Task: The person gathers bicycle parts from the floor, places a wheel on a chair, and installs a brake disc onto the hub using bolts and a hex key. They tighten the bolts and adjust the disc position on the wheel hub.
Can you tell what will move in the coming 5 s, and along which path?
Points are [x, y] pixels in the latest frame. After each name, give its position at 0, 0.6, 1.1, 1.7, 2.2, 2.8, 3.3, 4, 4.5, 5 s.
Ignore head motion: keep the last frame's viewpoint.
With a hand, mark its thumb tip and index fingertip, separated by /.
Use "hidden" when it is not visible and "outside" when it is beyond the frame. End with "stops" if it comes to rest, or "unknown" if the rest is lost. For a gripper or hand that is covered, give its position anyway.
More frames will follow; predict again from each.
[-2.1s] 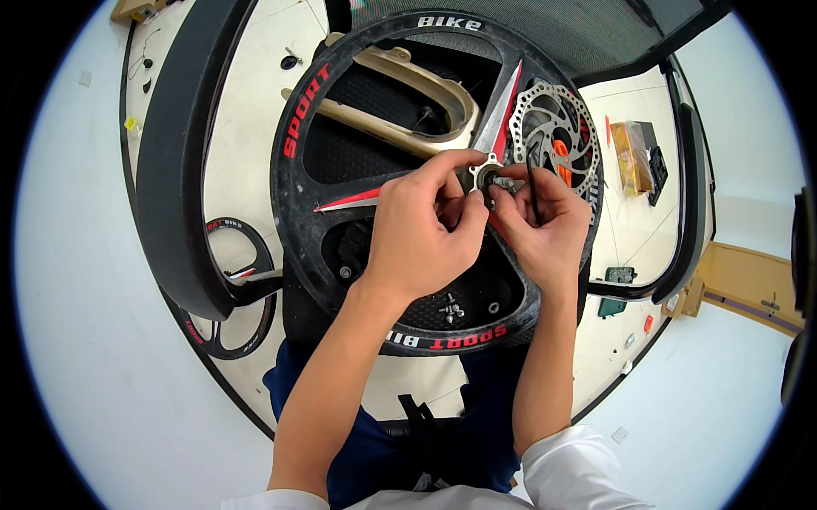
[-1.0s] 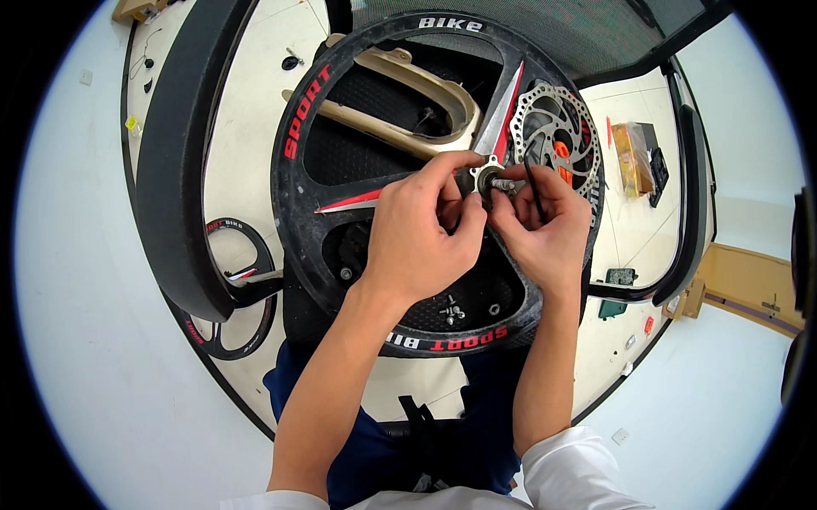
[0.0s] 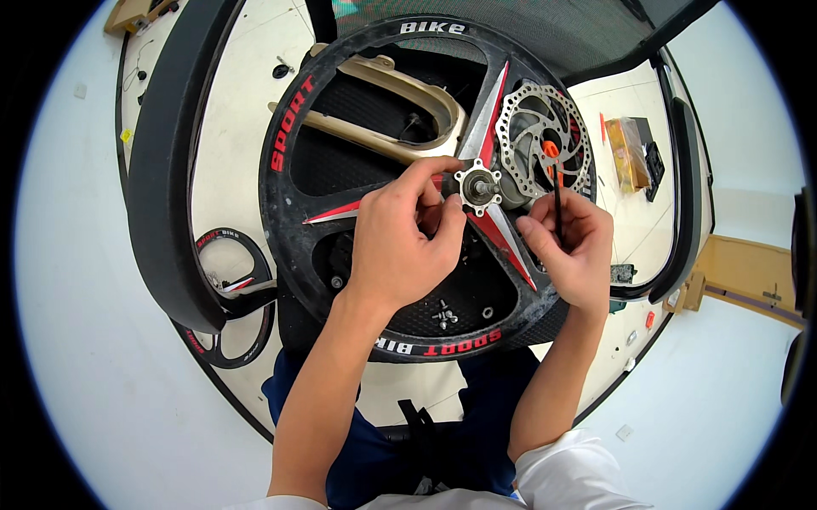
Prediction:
silver perforated brake disc: [543, 142] [543, 142] [547, 150] [526, 189] [475, 191] [471, 188] stops
black hex key: [558, 204] [612, 201] [598, 185] [610, 184] [556, 185] [548, 184] [549, 182] [561, 180] [558, 186] [556, 189]
left hand: [453, 203]/[457, 172] [447, 205]/[453, 175] [440, 204]/[446, 173] [427, 178]/[437, 168] [404, 174]/[394, 192] [401, 173]/[392, 188] [405, 175]/[393, 193] [405, 171]/[394, 178] [403, 175]/[393, 175] [416, 179]/[401, 172]
right hand: [518, 222]/[533, 223] [591, 180]/[592, 190] [584, 169]/[577, 177] [590, 189]/[585, 198] [530, 185]/[533, 197] [528, 183]/[524, 195] [527, 179]/[522, 185] [537, 175]/[534, 173] [532, 194]/[535, 194] [530, 197]/[539, 200]

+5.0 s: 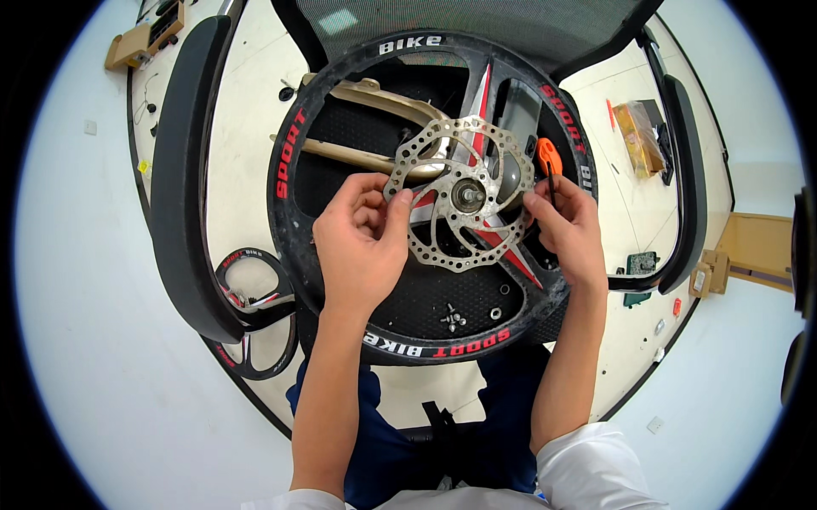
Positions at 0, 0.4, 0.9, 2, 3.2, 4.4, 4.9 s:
black hex key: [551, 186] [547, 194] [561, 184] [546, 205] [554, 198] [548, 194] [544, 200]
left hand: [409, 193]/[396, 187] [424, 199]/[402, 193] [417, 197]/[398, 182] [420, 218]/[397, 177] [397, 200]/[394, 192] [407, 205]/[405, 200] [429, 202]/[403, 206]
right hand: [526, 196]/[536, 198] [504, 199]/[531, 207] [529, 188]/[540, 193] [507, 202]/[528, 176] [531, 206]/[533, 203] [519, 195]/[520, 193] [502, 205]/[518, 190]

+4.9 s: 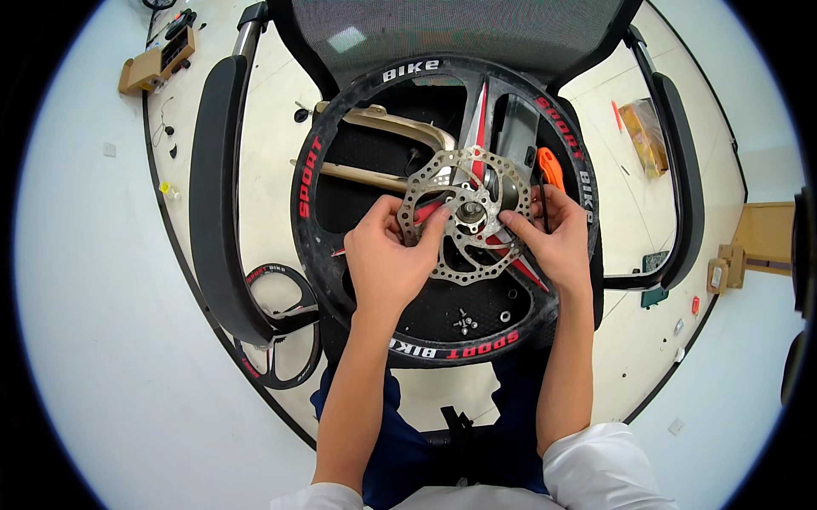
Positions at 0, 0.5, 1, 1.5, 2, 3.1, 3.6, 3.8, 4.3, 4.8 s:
black hex key: [544, 207] [537, 208] [536, 203] [533, 200] [529, 206] [544, 204] [578, 204] [574, 209] [573, 201] [547, 199]
left hand: [437, 215]/[414, 220] [447, 214]/[424, 209] [443, 207]/[422, 189] [440, 209]/[414, 193] [435, 205]/[406, 185] [417, 200]/[383, 178] [460, 316]/[462, 304] [460, 317]/[463, 308] [461, 322]/[460, 312] [446, 279]/[435, 280]
right hand: [504, 214]/[520, 199] [499, 214]/[519, 197] [497, 207]/[518, 180] [501, 203]/[507, 184] [495, 213]/[503, 196] [517, 201]/[524, 195] [584, 182]/[562, 190] [579, 182]/[558, 190] [584, 182]/[565, 189] [531, 200]/[531, 209]

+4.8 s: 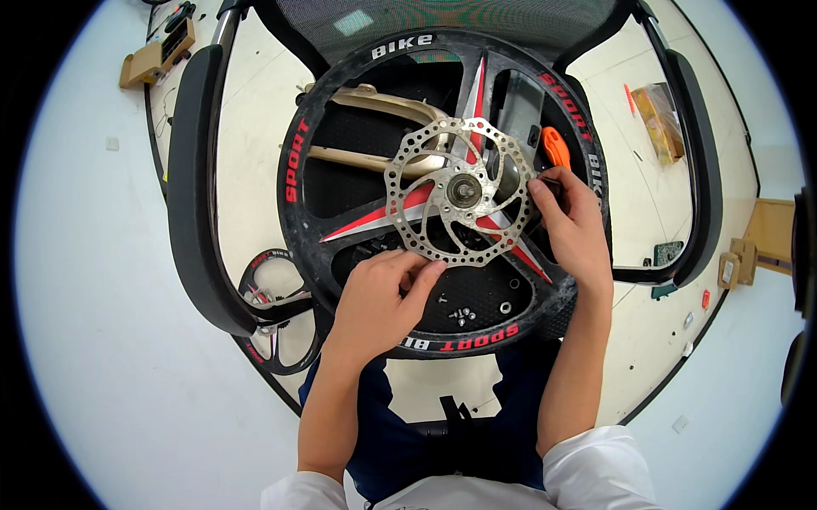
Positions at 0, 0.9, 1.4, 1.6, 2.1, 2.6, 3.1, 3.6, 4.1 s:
black hex key: [553, 182] [551, 181] [552, 183] [552, 183] [553, 186] [581, 189] [551, 213] [531, 212] [522, 213]
small silver bolt: [442, 297] [442, 297] [442, 297] [442, 297] [442, 297] [439, 275] [435, 247] [447, 208] [451, 207]
left hand: [441, 266]/[430, 268] [442, 267]/[430, 272] [440, 266]/[428, 271] [440, 265]/[429, 270] [439, 267]/[427, 273] [440, 303]/[438, 294] [445, 260]/[440, 241] [444, 214]/[441, 180] [441, 214]/[439, 172]
right hand: [535, 182]/[536, 192] [533, 184]/[535, 191] [534, 186]/[535, 193] [534, 186]/[535, 194] [538, 186]/[538, 192] [597, 164]/[574, 171] [605, 171]/[572, 167] [576, 168]/[543, 167] [567, 170]/[537, 168]

